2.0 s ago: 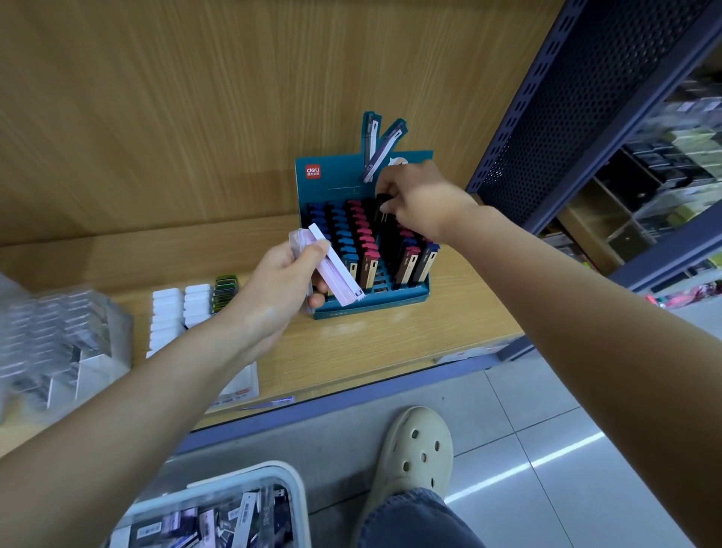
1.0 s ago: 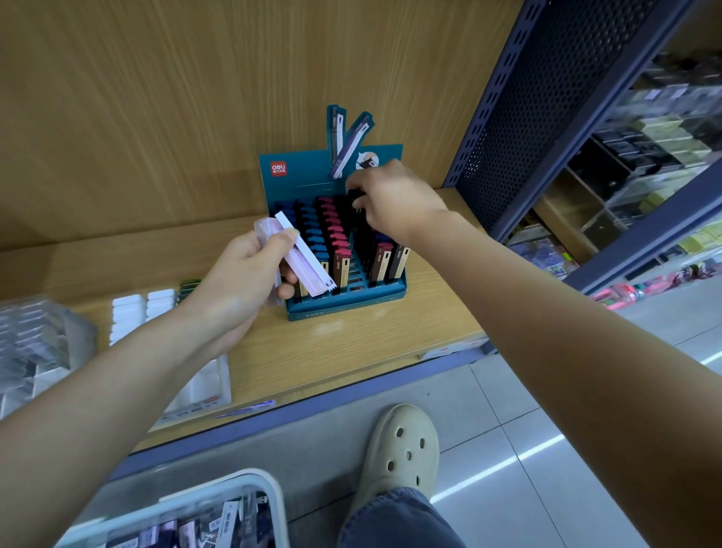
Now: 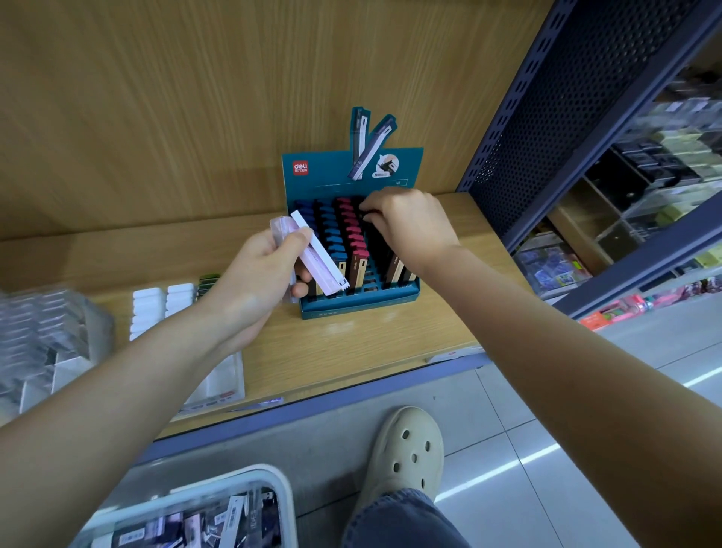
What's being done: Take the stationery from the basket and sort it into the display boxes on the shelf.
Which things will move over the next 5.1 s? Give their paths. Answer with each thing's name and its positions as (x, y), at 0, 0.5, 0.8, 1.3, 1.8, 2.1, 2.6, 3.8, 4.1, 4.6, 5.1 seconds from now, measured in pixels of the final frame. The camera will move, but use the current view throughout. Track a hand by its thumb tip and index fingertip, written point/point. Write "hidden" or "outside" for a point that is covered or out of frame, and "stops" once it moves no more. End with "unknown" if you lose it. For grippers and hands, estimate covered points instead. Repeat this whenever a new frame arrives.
lilac lead case: (320, 250) (289, 257) (222, 276) (0, 307) outside outside outside outside outside stops
pale pink lead case: (312, 259) (283, 266) (223, 287) outside outside outside outside outside outside outside outside
clear plastic lead case: (281, 235) (241, 242) (157, 263) outside hidden hidden hidden hidden hidden outside outside
left hand: (307, 227)/(322, 255) (271, 230)/(283, 259) (194, 250)/(207, 280) outside unknown
right hand: (370, 207)/(361, 195) (376, 208)/(354, 182) (210, 266)/(211, 276) outside outside outside outside outside outside outside outside

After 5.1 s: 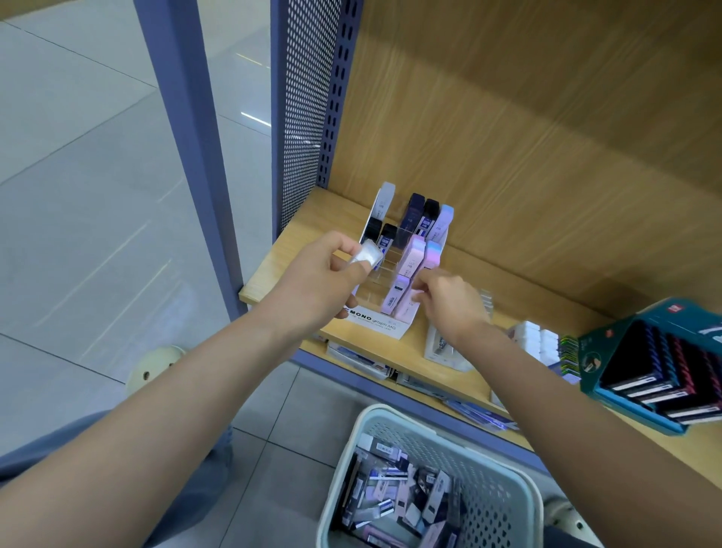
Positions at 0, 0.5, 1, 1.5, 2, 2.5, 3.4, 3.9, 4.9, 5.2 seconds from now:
clear plastic lead case: (367, 258) (372, 275) (420, 340) (521, 339) (492, 324) (482, 326) hidden hidden hidden hidden
light grey lead case: (435, 497) (435, 497) (435, 497) (435, 497) (435, 497) (435, 497) (435, 497) (432, 489) (453, 488) (457, 484)
long black and gold lead case: hidden hidden hidden hidden hidden hidden hidden hidden (384, 519) (418, 531)
lilac lead case with white label: hidden hidden hidden (397, 449) (397, 449) (397, 449) hidden hidden (390, 464) (401, 457)
left hand: (368, 254)/(369, 253) (374, 264)/(381, 263) (421, 342)/(422, 336) (463, 325)/(475, 315) (445, 326)/(466, 312) (443, 328)/(468, 311) (412, 477)/(419, 451) (385, 478)/(388, 440) (402, 473)/(390, 468) (427, 472)/(417, 473)
right hand: (422, 289)/(416, 282) (423, 283)/(421, 270) (432, 344)/(440, 338) (544, 331)/(546, 332) (506, 309)/(501, 301) (493, 320)/(487, 318) (449, 490)/(449, 464) (428, 488)/(456, 479) (448, 492)/(450, 485) (449, 487)/(444, 473)

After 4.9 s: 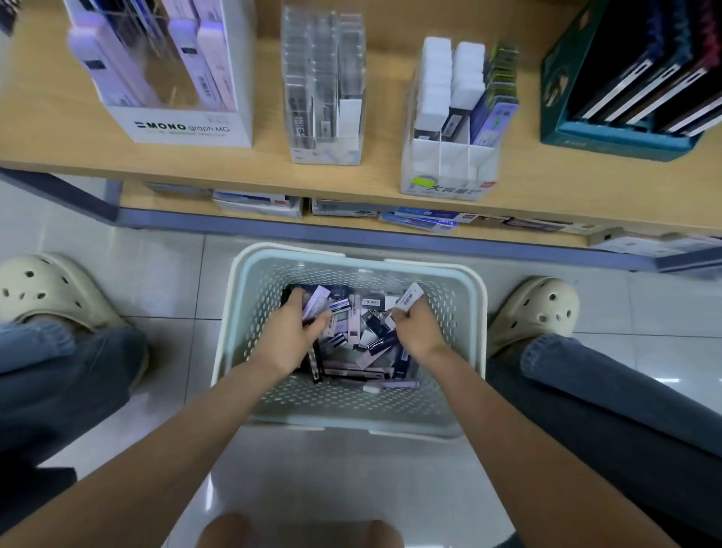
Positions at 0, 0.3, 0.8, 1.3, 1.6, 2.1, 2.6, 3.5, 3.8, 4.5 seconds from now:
light grey lead case: (404, 304) (391, 301) (342, 304) (315, 244) (245, 198) outside outside outside stops
clear plastic lead case: hidden hidden (385, 287) (473, 197) (328, 182) outside outside outside outside (326, 78)
long black and gold lead case: (312, 356) (335, 360) (327, 366) (308, 361) (223, 315) outside outside outside outside (185, 73)
lilac lead case with white label: (315, 303) (306, 294) (271, 270) (198, 212) (58, 124) outside outside outside outside outside
clear plastic lead case: hidden hidden hidden (193, 252) (28, 168) outside outside outside outside outside
left hand: (326, 308)/(311, 308) (335, 301)/(326, 306) (329, 276)/(325, 285) (266, 216)/(242, 268) (132, 124)/(111, 185) outside outside outside outside outside
right hand: (396, 310)/(402, 302) (377, 307)/(376, 295) (334, 303)/(348, 300) (381, 230)/(382, 223) (258, 187)/(291, 240) outside outside outside outside (338, 62)/(330, 53)

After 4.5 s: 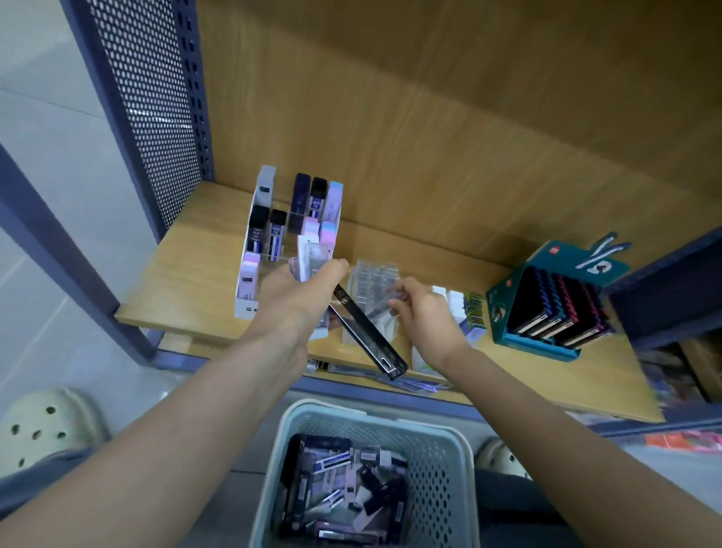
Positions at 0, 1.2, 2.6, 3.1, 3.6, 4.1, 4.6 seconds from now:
long black and gold lead case: (367, 331) (368, 337) (368, 334) (381, 312) (541, 308) (650, 294) (618, 296)
lilac lead case with white label: (309, 255) (320, 264) (321, 267) (321, 266) (448, 300) (542, 301) (558, 294)
clear plastic lead case: (310, 267) (325, 273) (325, 275) (321, 276) (439, 304) (532, 305) (549, 297)
left hand: (345, 264)/(334, 277) (351, 271)/(341, 284) (350, 270)/(340, 283) (351, 260)/(339, 277) (459, 294)/(466, 315) (545, 302)/(552, 311) (565, 293)/(566, 297)
right hand: (394, 300)/(388, 293) (401, 309)/(398, 295) (393, 290)/(393, 304) (400, 329)/(396, 320) (587, 304)/(588, 298) (682, 287)/(681, 283) (639, 281)/(633, 272)

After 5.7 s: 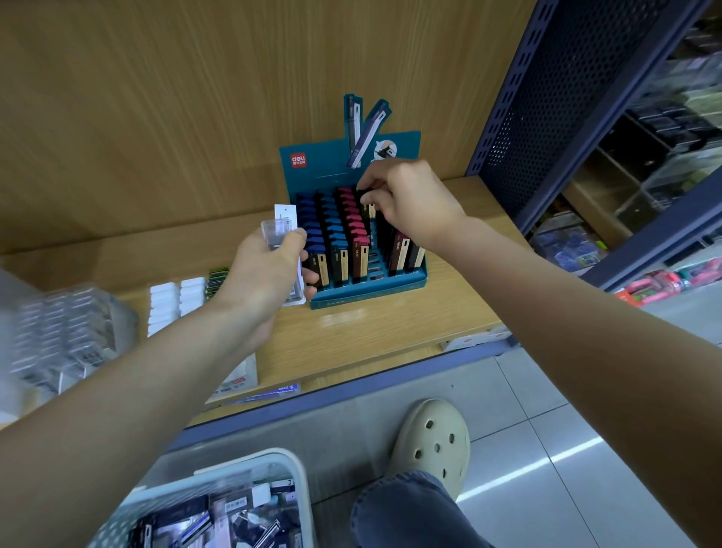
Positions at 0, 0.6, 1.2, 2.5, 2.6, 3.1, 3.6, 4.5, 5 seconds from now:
lilac lead case with white label: (288, 228) (281, 232) (266, 231) (270, 221) (270, 224) (267, 225) (268, 229) (287, 227) (310, 195)
clear plastic lead case: (276, 237) (270, 241) (255, 239) (259, 230) (258, 234) (256, 235) (256, 239) (276, 238) (300, 209)
left hand: (296, 224)/(299, 224) (289, 228)/(290, 230) (276, 227)/(278, 229) (280, 217)/(283, 220) (278, 219)/(281, 223) (275, 219)/(279, 225) (277, 225)/(280, 229) (296, 224)/(295, 223) (316, 197)/(316, 201)
right hand: (367, 189)/(361, 186) (386, 187)/(377, 183) (376, 204)/(371, 196) (384, 189)/(375, 184) (379, 192)/(372, 188) (382, 190)/(378, 189) (372, 201)/(368, 189) (382, 193)/(366, 187) (388, 195)/(374, 194)

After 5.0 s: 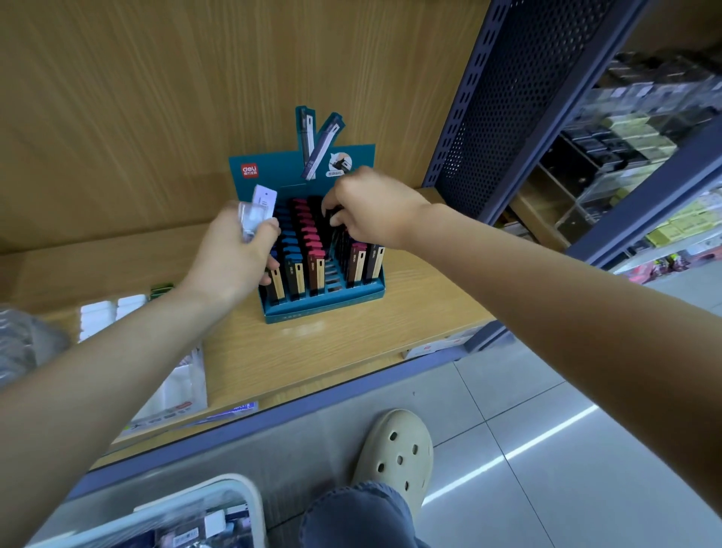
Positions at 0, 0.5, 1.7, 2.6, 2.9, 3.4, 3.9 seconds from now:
long black and gold lead case: (335, 226) (327, 221) (326, 186) outside outside hidden hidden
lilac lead case with white label: (262, 207) (265, 210) (203, 210) outside outside outside outside
clear plastic lead case: (252, 221) (252, 221) (194, 229) outside outside hidden hidden
left hand: (268, 210)/(269, 212) (272, 212)/(275, 215) (215, 208)/(226, 214) outside outside unknown
right hand: (344, 207)/(330, 206) (337, 207)/(324, 205) (321, 157)/(322, 145) outside outside unknown

